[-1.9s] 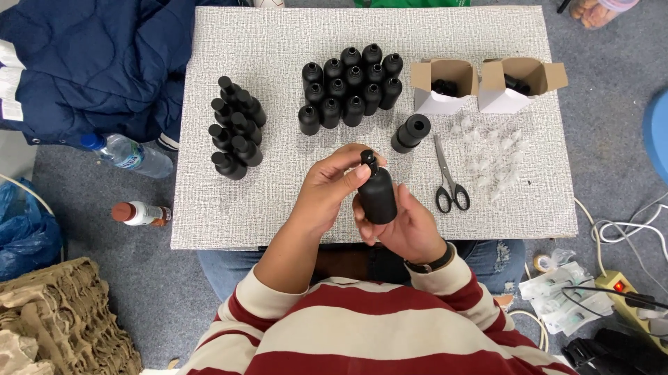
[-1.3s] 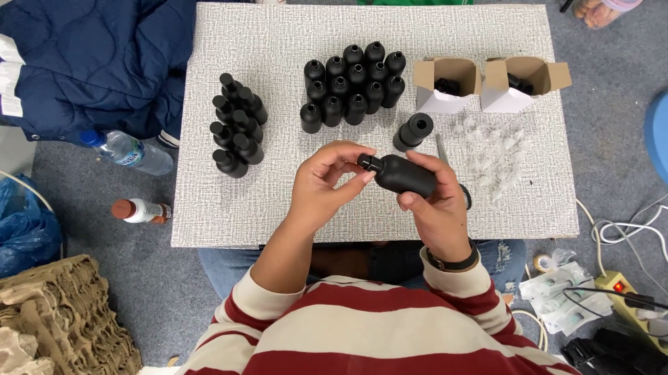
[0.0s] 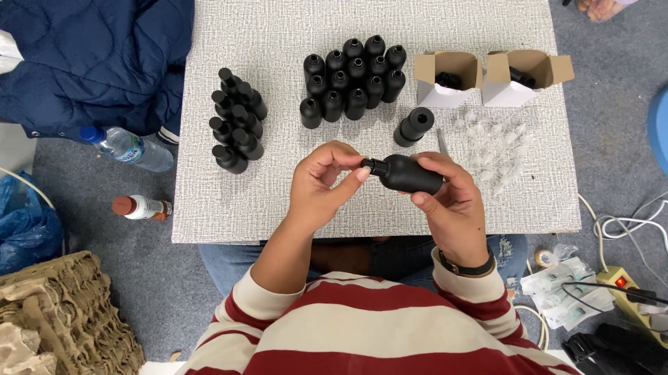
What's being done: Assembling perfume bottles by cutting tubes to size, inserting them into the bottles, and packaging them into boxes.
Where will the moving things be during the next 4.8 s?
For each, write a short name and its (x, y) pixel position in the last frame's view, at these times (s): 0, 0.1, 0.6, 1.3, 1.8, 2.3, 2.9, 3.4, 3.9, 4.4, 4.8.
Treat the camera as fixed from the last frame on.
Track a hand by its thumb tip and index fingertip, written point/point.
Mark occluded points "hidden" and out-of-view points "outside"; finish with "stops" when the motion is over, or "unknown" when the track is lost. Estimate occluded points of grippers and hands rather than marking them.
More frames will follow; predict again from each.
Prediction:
matte black perfume bottle with spray pump: (408, 175) (408, 175) (408, 176) (396, 189) (388, 192) (388, 190) (386, 187) (388, 187) (386, 191) (382, 189) (387, 186)
left hand: (366, 173)/(363, 162) (367, 172)/(363, 162) (366, 171)/(363, 157) (363, 168)/(362, 155) stops
right hand: (414, 192)/(422, 159) (410, 194)/(419, 162) (417, 193)/(426, 159) (448, 179)/(392, 173) (418, 188)/(387, 181) (411, 195)/(398, 168) (408, 199)/(394, 165) (397, 208)/(389, 178) (424, 180)/(377, 182) (393, 208)/(396, 174) (391, 210)/(409, 177)

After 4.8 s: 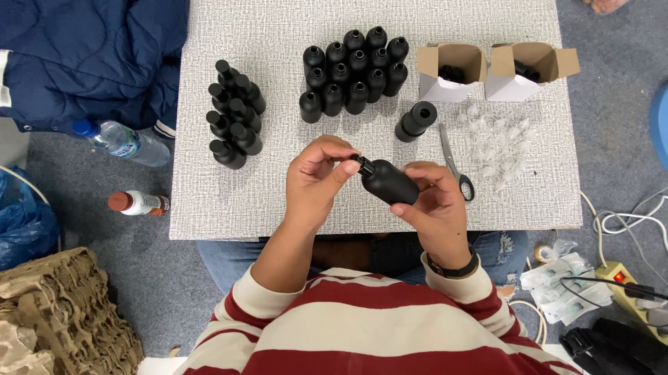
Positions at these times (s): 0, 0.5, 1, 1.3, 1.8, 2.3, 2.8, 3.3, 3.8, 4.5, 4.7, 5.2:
matte black perfume bottle with spray pump: (388, 182) (382, 194) (375, 194) (375, 194) (374, 195) (370, 192) (371, 194) (372, 185) (348, 159) stops
left hand: (359, 163)/(355, 153) (356, 160)/(361, 150) (355, 159)/(361, 150) (358, 159)/(364, 151) (359, 160)/(367, 152) (359, 157)/(366, 151) (358, 157)/(368, 151) (376, 168)/(380, 145) (365, 167)/(354, 141) (363, 170)/(359, 148) stops
right hand: (393, 207)/(411, 174) (417, 184)/(387, 188) (403, 189)/(371, 184) (399, 196)/(372, 183) (400, 182)/(364, 179) (391, 197)/(370, 181) (397, 190)/(367, 181) (387, 188)/(376, 174) (474, 105)/(476, 109) (520, 67)/(517, 60) (523, 62)/(521, 56) (527, 62)/(524, 59)

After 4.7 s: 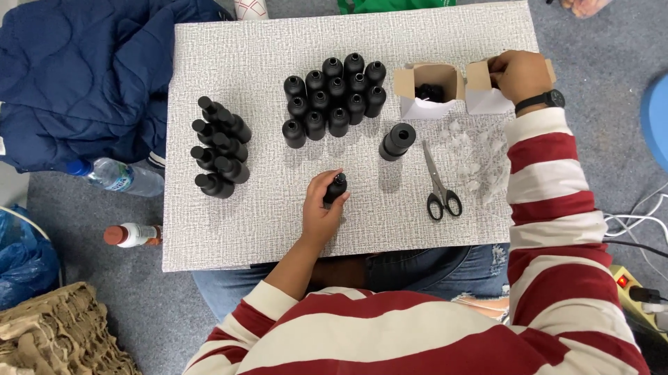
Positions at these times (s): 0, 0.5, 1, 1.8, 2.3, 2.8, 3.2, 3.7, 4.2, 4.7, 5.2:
matte black perfume bottle with spray pump: (334, 189) (334, 189) (332, 187) (322, 185) (330, 201) (326, 214) (327, 216) (335, 216) (345, 177) (378, 189) (404, 205)
black cylindrical bottle cap: hidden hidden (511, 81) (415, 154) (384, 183) (373, 201) (374, 199) (374, 198) (346, 131) (330, 183) (352, 211)
left hand: (347, 194)/(342, 172) (348, 194)/(342, 173) (347, 192)/(340, 170) (335, 186)/(337, 164) (344, 204)/(351, 189) (340, 198)/(351, 197) (343, 200)/(352, 198) (346, 201)/(356, 200) (336, 172)/(342, 138) (332, 197)/(332, 176) (359, 215)/(348, 227)
right hand: (500, 74)/(497, 69) (504, 74)/(500, 71) (514, 84)/(526, 74) (416, 167)/(422, 144) (391, 189)/(387, 169) (379, 209)/(377, 192) (379, 202)/(376, 192) (378, 200)/(376, 190) (347, 211)/(353, 169) (394, 203)/(393, 174) (408, 191)/(406, 180)

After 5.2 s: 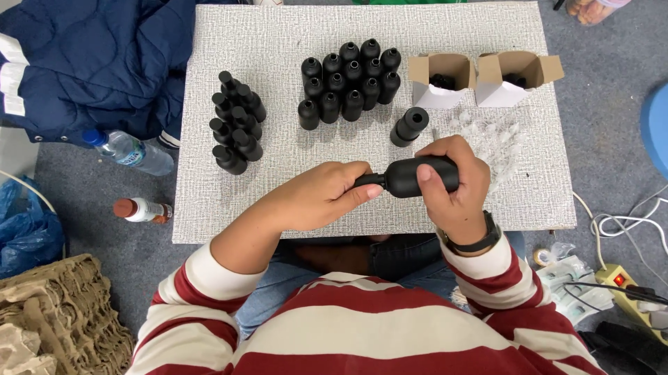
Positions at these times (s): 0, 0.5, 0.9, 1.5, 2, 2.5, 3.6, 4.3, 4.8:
matte black perfume bottle with spray pump: (417, 176) (420, 175) (419, 176) (370, 163) (369, 175) (380, 190) (370, 201) (371, 187) (372, 183)
black cylindrical bottle cap: (366, 180) (369, 179) (374, 186) (361, 120) (356, 133) (377, 147) (407, 181) (401, 175) (396, 169)
left hand: (374, 183)/(361, 197) (375, 179)/(369, 204) (376, 168)/(364, 196) (348, 124)/(353, 143) (370, 136)/(380, 112) (358, 135)/(402, 121) (380, 185)/(381, 209) (382, 198)/(379, 183) (381, 195)/(372, 177)
right hand: (422, 161)/(420, 153) (423, 166)/(423, 155) (415, 175)/(419, 156) (375, 195)/(393, 152) (358, 197)/(377, 156) (407, 193)/(369, 167) (419, 148)/(412, 179) (412, 135)/(406, 173) (410, 133)/(400, 172)

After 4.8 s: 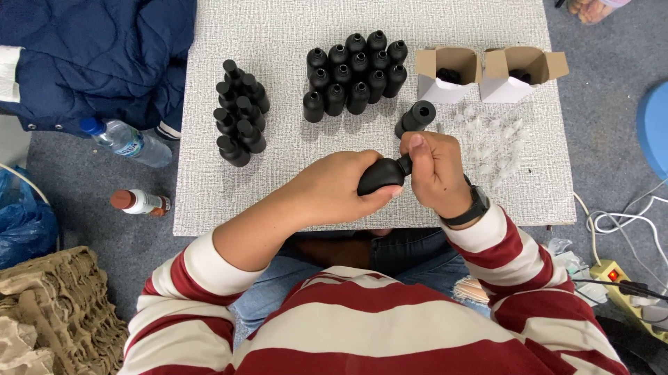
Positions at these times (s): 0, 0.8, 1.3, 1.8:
matte black perfume bottle with spray pump: (380, 177) (377, 202) (385, 197) (379, 176)
black cylindrical bottle cap: (406, 164) (405, 178) (405, 174) (395, 163)
left hand: (390, 190)/(380, 171) (379, 192)/(397, 206) (405, 205)/(394, 212) (389, 195)/(363, 179)
right hand: (422, 127)/(409, 167) (411, 138)/(409, 176) (415, 137)/(406, 171) (402, 139)/(394, 158)

